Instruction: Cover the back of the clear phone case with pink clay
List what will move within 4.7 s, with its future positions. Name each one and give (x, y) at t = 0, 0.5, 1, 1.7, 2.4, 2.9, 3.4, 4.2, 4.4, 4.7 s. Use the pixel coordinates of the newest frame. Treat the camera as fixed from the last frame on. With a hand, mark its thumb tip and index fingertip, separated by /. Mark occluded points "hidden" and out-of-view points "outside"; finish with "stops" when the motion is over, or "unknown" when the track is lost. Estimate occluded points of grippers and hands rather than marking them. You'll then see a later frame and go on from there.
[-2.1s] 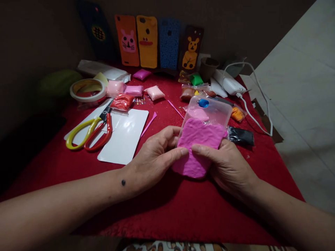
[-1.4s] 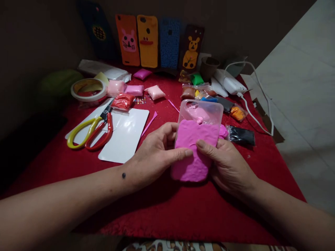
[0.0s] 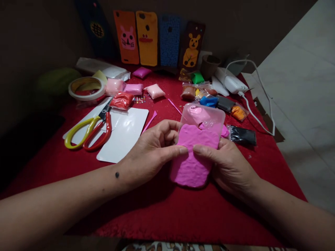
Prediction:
clear phone case with pink clay: (197, 145) (199, 144) (198, 146) (194, 148) (191, 150) (190, 154) (192, 150) stops
left hand: (196, 148)/(188, 133) (196, 147)/(188, 131) (200, 155)/(189, 129) (195, 144)/(185, 129) (196, 143)/(188, 127) (195, 148)/(186, 127) (188, 140)/(183, 125) (192, 142)/(185, 123) (191, 144)/(183, 126) (190, 142)/(183, 123)
right hand: (191, 147)/(186, 136) (193, 145)/(190, 135) (192, 144)/(186, 138) (189, 148)/(180, 137) (188, 149)/(177, 138) (183, 156)/(177, 148) (185, 154)/(177, 138) (188, 149)/(181, 136) (188, 150)/(180, 136) (186, 153)/(179, 141)

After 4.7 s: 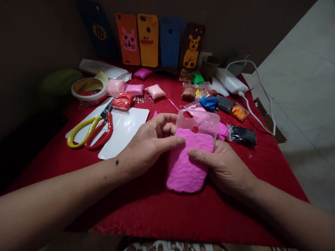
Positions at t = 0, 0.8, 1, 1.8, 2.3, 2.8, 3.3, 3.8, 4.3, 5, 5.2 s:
clear phone case with pink clay: (192, 150) (191, 152) (190, 154) (191, 152) (192, 154) (191, 154) (189, 156) (187, 158) (189, 153) (190, 154) (193, 155)
left hand: (190, 140)/(183, 122) (191, 134)/(182, 121) (194, 139)/(184, 120) (196, 148)/(187, 125) (190, 135)/(183, 121) (186, 135)/(179, 121) (191, 134)/(181, 122) (192, 136)/(181, 122) (190, 134)/(185, 123) (194, 140)/(188, 125) (195, 135)/(192, 129)
right hand: (186, 151)/(178, 140) (184, 158)/(180, 150) (182, 161)/(182, 157) (186, 158)/(178, 143) (188, 154)/(186, 151) (188, 150)/(182, 146) (185, 153)/(183, 152) (185, 158)/(181, 154) (191, 147)/(184, 143) (193, 144)/(186, 145) (187, 149)/(183, 141)

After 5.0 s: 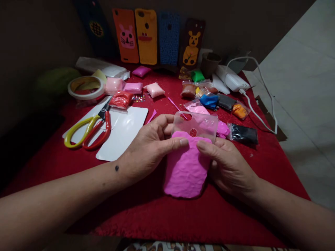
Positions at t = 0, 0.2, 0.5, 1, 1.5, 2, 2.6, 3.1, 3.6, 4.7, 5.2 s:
clear phone case with pink clay: (190, 154) (193, 155) (195, 157) (196, 157) (194, 156) (193, 155) (191, 154) (186, 157) stops
left hand: (194, 140)/(188, 124) (195, 135)/(192, 129) (191, 133)/(191, 125) (194, 137)/(196, 133) (192, 137)/(194, 133) (189, 135)/(188, 132) (186, 133)/(185, 130) (191, 140)/(184, 122) (192, 139)/(184, 123) (187, 134)/(180, 121) (183, 131)/(179, 118)
right hand: (193, 143)/(186, 145) (187, 149)/(183, 141) (188, 150)/(184, 139) (189, 146)/(190, 140) (193, 141)/(197, 145) (203, 134)/(201, 141) (200, 135)/(196, 140) (193, 140)/(192, 146) (193, 142)/(193, 151) (192, 142)/(192, 151) (194, 140)/(197, 150)

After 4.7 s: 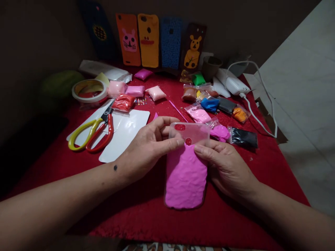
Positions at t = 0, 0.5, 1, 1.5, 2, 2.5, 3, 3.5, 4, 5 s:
left hand: (189, 139)/(181, 125) (184, 135)/(181, 123) (181, 130)/(178, 121) (183, 132)/(178, 122) (181, 133)/(178, 124) (182, 136)/(181, 124) (182, 131)/(179, 123) (192, 151)/(189, 130) (191, 144)/(187, 126) (189, 141)/(188, 127)
right hand: (193, 147)/(193, 155) (195, 144)/(198, 154) (196, 144)/(199, 152) (195, 145)/(196, 153) (196, 143)/(199, 152) (197, 143)/(199, 151) (196, 143)/(199, 152) (194, 143)/(198, 150) (193, 144)/(196, 152) (188, 158)/(185, 151)

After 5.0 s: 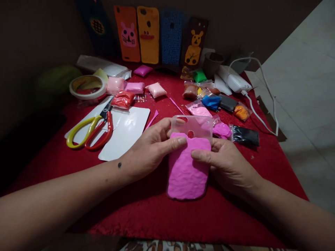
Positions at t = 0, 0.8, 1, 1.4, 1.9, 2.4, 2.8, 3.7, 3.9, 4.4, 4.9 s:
clear phone case with pink clay: (189, 157) (192, 161) (192, 159) (195, 157) (192, 146) (198, 149) (197, 146) (186, 141) (186, 142) (188, 140) (191, 139)
left hand: (190, 139)/(189, 125) (196, 148)/(191, 127) (195, 148)/(190, 126) (197, 152)/(191, 131) (199, 156)/(191, 131) (203, 171)/(192, 138) (199, 161)/(194, 133) (191, 148)/(189, 127) (191, 150)/(190, 128) (193, 153)/(192, 128) (190, 151)/(190, 124)
right hand: (189, 156)/(186, 149) (191, 148)/(192, 153) (201, 137)/(200, 147) (189, 151)/(186, 147) (189, 150)/(183, 141) (191, 150)/(188, 139) (194, 146)/(187, 139) (191, 148)/(190, 150) (190, 148)/(187, 147) (191, 152)/(186, 145) (192, 152)/(186, 140)

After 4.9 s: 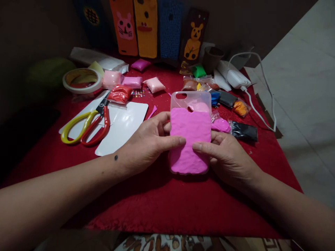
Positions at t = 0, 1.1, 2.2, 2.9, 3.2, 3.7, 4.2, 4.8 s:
clear phone case with pink clay: (190, 133) (191, 125) (189, 129) (195, 122) (199, 124) (198, 116) (196, 118) (192, 121)
left hand: (188, 145)/(189, 118) (197, 147)/(189, 123) (196, 151)/(191, 121) (196, 155)/(190, 124) (197, 162)/(192, 126) (194, 152)/(188, 122) (184, 130)/(184, 119) (184, 130)/(182, 115)
right hand: (190, 146)/(185, 135) (194, 137)/(189, 137) (193, 138)/(186, 133) (191, 146)/(185, 133) (190, 142)/(188, 133) (190, 149)/(192, 145) (189, 149)/(187, 148) (190, 153)/(190, 153)

